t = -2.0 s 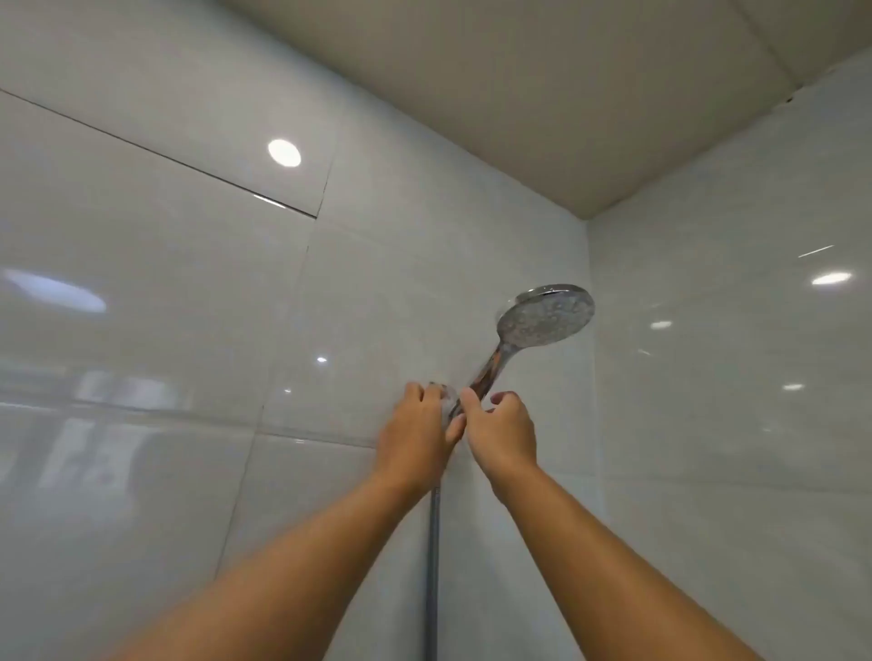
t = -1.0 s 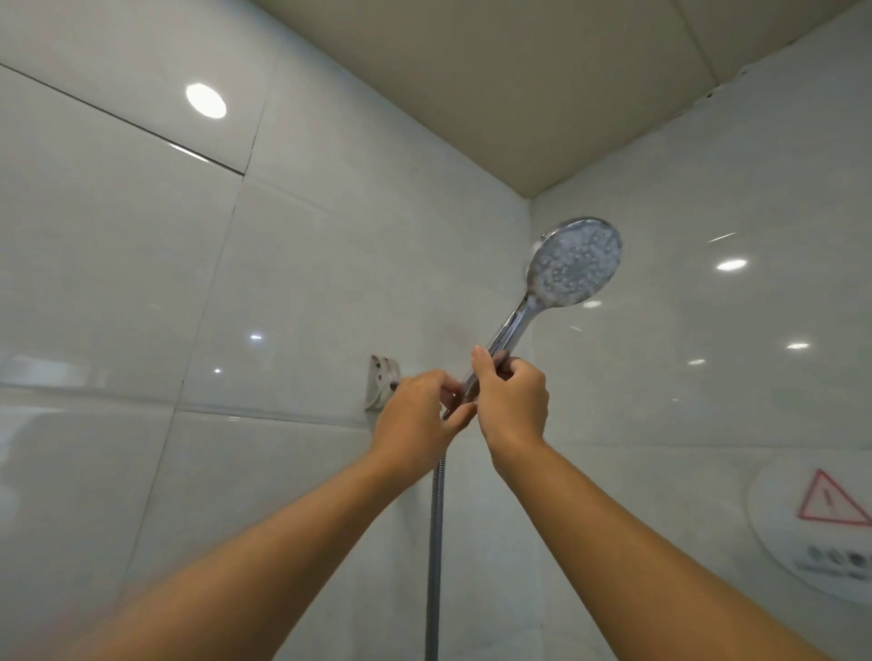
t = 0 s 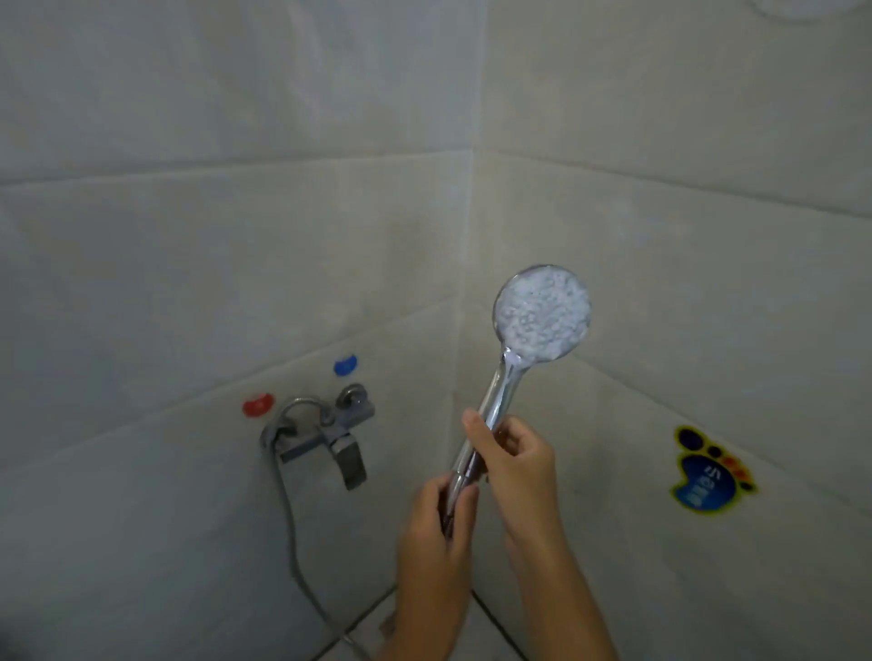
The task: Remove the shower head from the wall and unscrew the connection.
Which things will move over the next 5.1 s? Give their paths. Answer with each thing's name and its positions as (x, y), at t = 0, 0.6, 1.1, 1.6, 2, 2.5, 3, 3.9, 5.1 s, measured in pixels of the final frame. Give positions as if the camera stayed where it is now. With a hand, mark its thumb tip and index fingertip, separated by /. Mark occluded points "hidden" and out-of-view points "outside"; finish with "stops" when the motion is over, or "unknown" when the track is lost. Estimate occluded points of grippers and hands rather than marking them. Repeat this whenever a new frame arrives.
chrome shower head: (518, 356) (545, 449) (544, 457) (550, 469) (547, 467) (547, 468) (541, 467) (531, 470) (515, 464)
metal shower hose: (293, 559) (314, 568) (319, 597) (303, 592) (320, 585) (309, 588) (319, 581) (311, 582) (315, 568)
left hand: (470, 489)/(472, 489) (478, 560)/(498, 592) (494, 601)/(486, 600) (489, 610)/(469, 599) (485, 603)/(472, 600) (478, 594)/(474, 600) (478, 593)/(472, 591) (464, 588)/(469, 605) (465, 582)/(471, 600)
right hand: (465, 415)/(477, 447) (508, 495)/(494, 495) (505, 502)/(491, 512) (506, 507)/(492, 510) (506, 506)/(491, 508) (506, 507)/(490, 510) (501, 506)/(485, 509) (492, 508)/(478, 513) (452, 531)/(467, 513)

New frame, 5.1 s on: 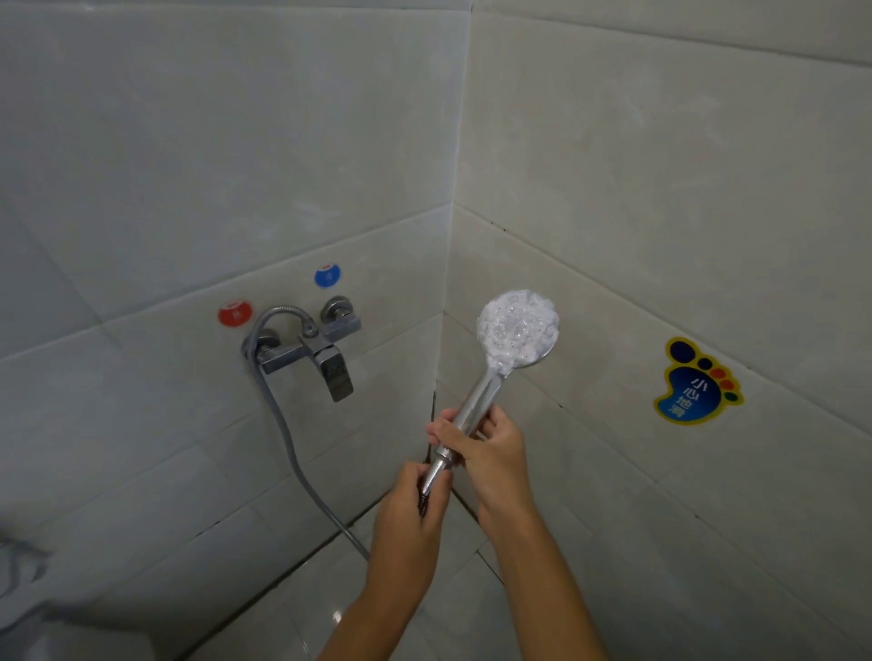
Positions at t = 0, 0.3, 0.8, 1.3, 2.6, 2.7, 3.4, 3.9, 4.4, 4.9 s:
chrome shower head: (500, 365) (500, 361) (509, 370) (506, 376) (501, 386) (502, 388) (509, 401) (508, 404) (516, 424) (522, 522)
metal shower hose: (294, 461) (295, 461) (297, 467) (293, 470) (285, 481) (286, 481) (286, 485) (288, 488) (291, 485) (306, 461)
left hand: (445, 474)/(450, 490) (461, 481)/(449, 481) (461, 484)/(450, 479) (457, 493)/(447, 489) (436, 495)/(442, 506) (440, 498)/(443, 504) (449, 516)/(440, 518) (448, 514)/(446, 529) (448, 536)/(441, 539) (449, 585)/(434, 585)
right hand: (434, 429)/(450, 412) (441, 423)/(450, 410) (448, 423)/(457, 411) (446, 431)/(455, 416) (440, 436)/(449, 424) (441, 439)/(449, 427) (445, 447)/(453, 437) (447, 447)/(455, 439) (460, 464)/(462, 459) (482, 571)/(484, 565)

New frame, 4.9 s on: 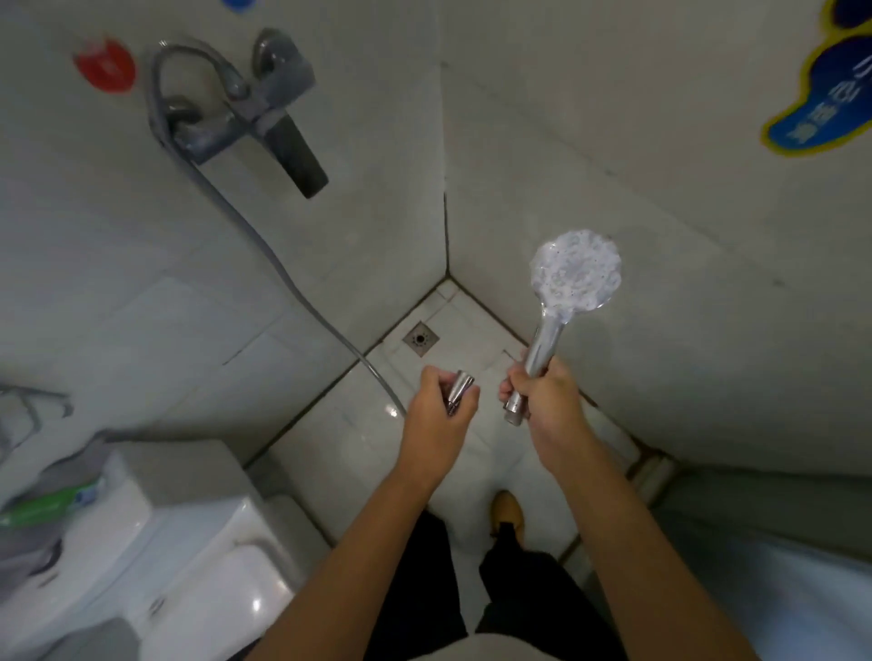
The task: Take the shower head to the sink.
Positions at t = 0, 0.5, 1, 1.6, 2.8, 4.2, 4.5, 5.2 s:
chrome shower head: (559, 311) (516, 375) (495, 396) (492, 412) (477, 401) (87, 638) outside outside
metal shower hose: (283, 273) (349, 327) (385, 373) (390, 396) (382, 371) (382, 371) (382, 371) hidden
left hand: (474, 384)/(459, 385) (480, 412)/(471, 424) (470, 423)/(466, 431) (469, 434)/(462, 434) (448, 431)/(447, 436) outside outside outside
right hand: (512, 367)/(514, 360) (498, 409)/(499, 412) (489, 420)/(489, 423) (489, 433)/(488, 436) (470, 429)/(469, 430) outside outside outside

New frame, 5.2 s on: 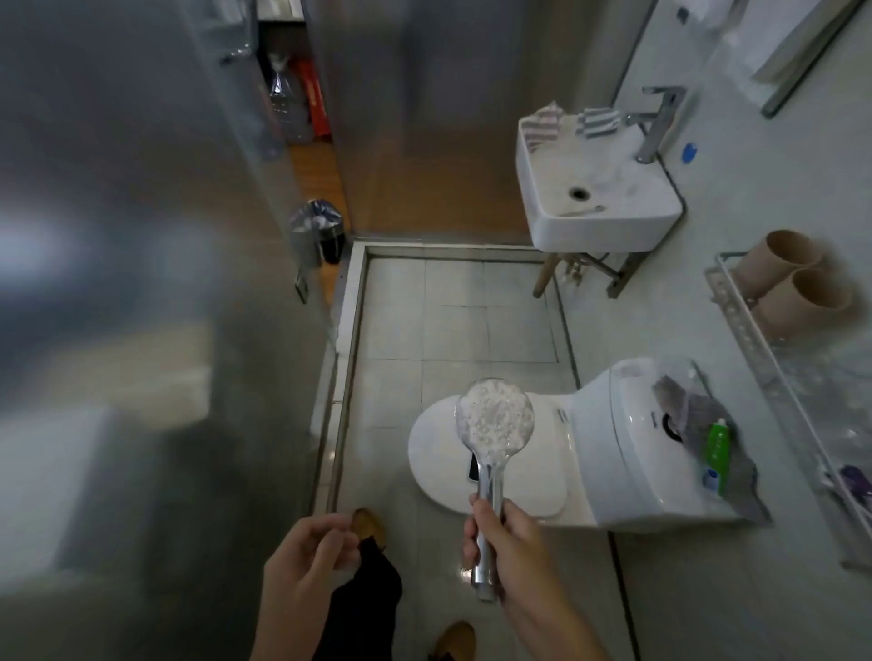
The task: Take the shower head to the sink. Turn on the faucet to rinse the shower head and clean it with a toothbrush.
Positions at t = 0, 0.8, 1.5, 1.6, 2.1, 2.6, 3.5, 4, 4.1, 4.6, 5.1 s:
chrome shower head: (492, 461) (393, 313) (404, 178) (418, 162) (502, 148) (532, 112) (578, 128) (584, 123) stops
left hand: (334, 536)/(349, 530) (263, 344)/(271, 336) (311, 201)/(318, 189) (340, 166)/(342, 163) (439, 152)/(445, 150) (519, 131)/(508, 140) (571, 129)/(567, 135) (579, 125)/(570, 128) (578, 124)/(569, 126) stops
right hand: (472, 502)/(463, 518) (378, 344)/(372, 355) (391, 197)/(386, 203) (406, 179)/(400, 185) (482, 158)/(474, 162) (519, 117)/(497, 120) (649, 86)/(652, 94) (665, 84)/(651, 82) (666, 84)/(653, 80) stops

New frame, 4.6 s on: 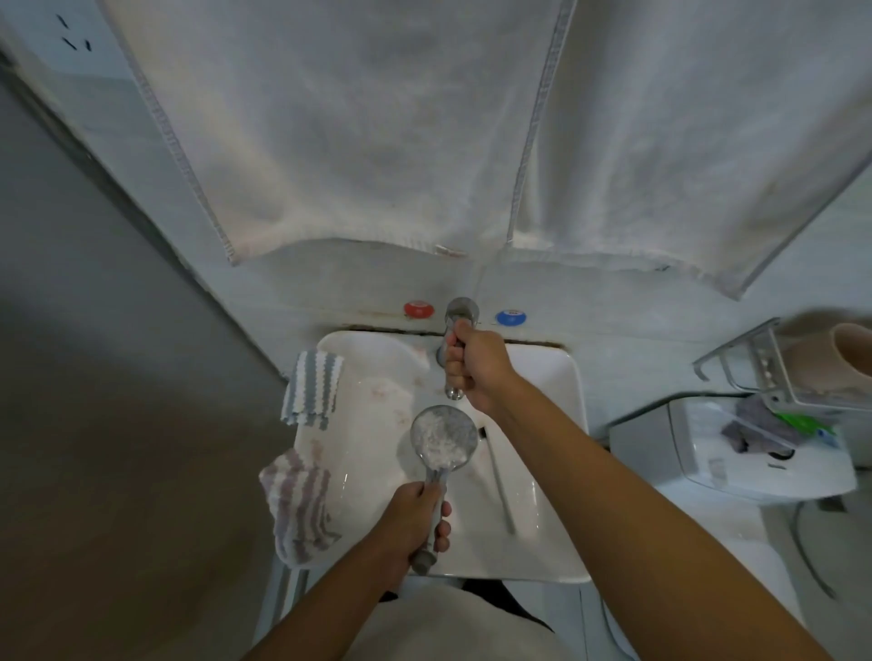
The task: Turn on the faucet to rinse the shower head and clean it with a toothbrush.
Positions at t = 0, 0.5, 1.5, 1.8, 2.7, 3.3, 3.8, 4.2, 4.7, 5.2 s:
chrome shower head: (437, 470) (441, 466) (442, 457) (449, 456) (449, 445) (466, 443) (467, 437) (465, 438) (460, 434) (456, 433)
toothbrush with dark bristles: (497, 480) (497, 480) (492, 456) (503, 447) (484, 411) (473, 426) (490, 405) (481, 419) (475, 420) (470, 419)
left hand: (445, 482)/(448, 501) (450, 475)/(450, 498) (445, 475)/(453, 484) (453, 472)/(460, 482) (451, 468)/(444, 478) (455, 465)/(454, 476) (443, 443)/(461, 467) (440, 446)/(457, 469) (435, 446)/(453, 467) (430, 447)/(450, 465)
right hand: (458, 325)/(455, 344) (456, 323)/(456, 338) (509, 490)/(514, 489) (506, 480)/(511, 477) (502, 440)/(492, 410) (495, 448)/(486, 421) (509, 433)/(500, 405) (501, 442)/(489, 414) stops

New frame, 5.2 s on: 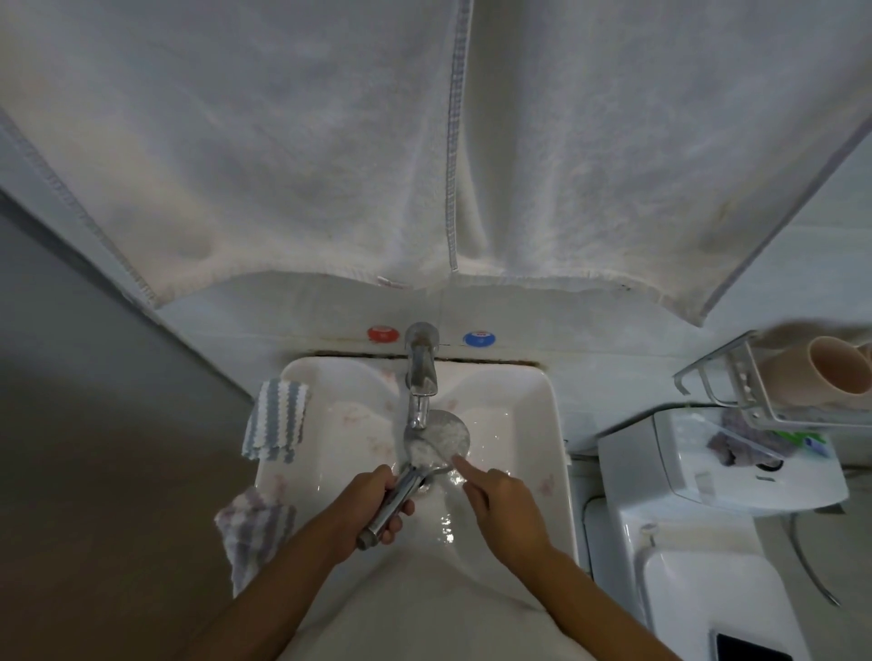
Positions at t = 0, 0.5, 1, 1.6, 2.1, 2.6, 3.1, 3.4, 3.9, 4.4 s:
chrome shower head: (421, 466) (417, 468) (417, 469) (413, 468) (408, 472) (420, 460) (417, 456) (419, 455) (428, 448) (427, 449)
toothbrush with dark bristles: (436, 450) (443, 447) (435, 453) (455, 443) (427, 463) (439, 460) (448, 450) (446, 453) (443, 461) (449, 457)
left hand: (393, 482)/(414, 501) (392, 484)/(414, 501) (392, 484)/(415, 500) (387, 486)/(413, 497) (384, 491)/(408, 501) (395, 477)/(417, 491) (392, 476)/(421, 485) (393, 476)/(421, 485) (401, 463)/(428, 475) (406, 473)/(404, 485)

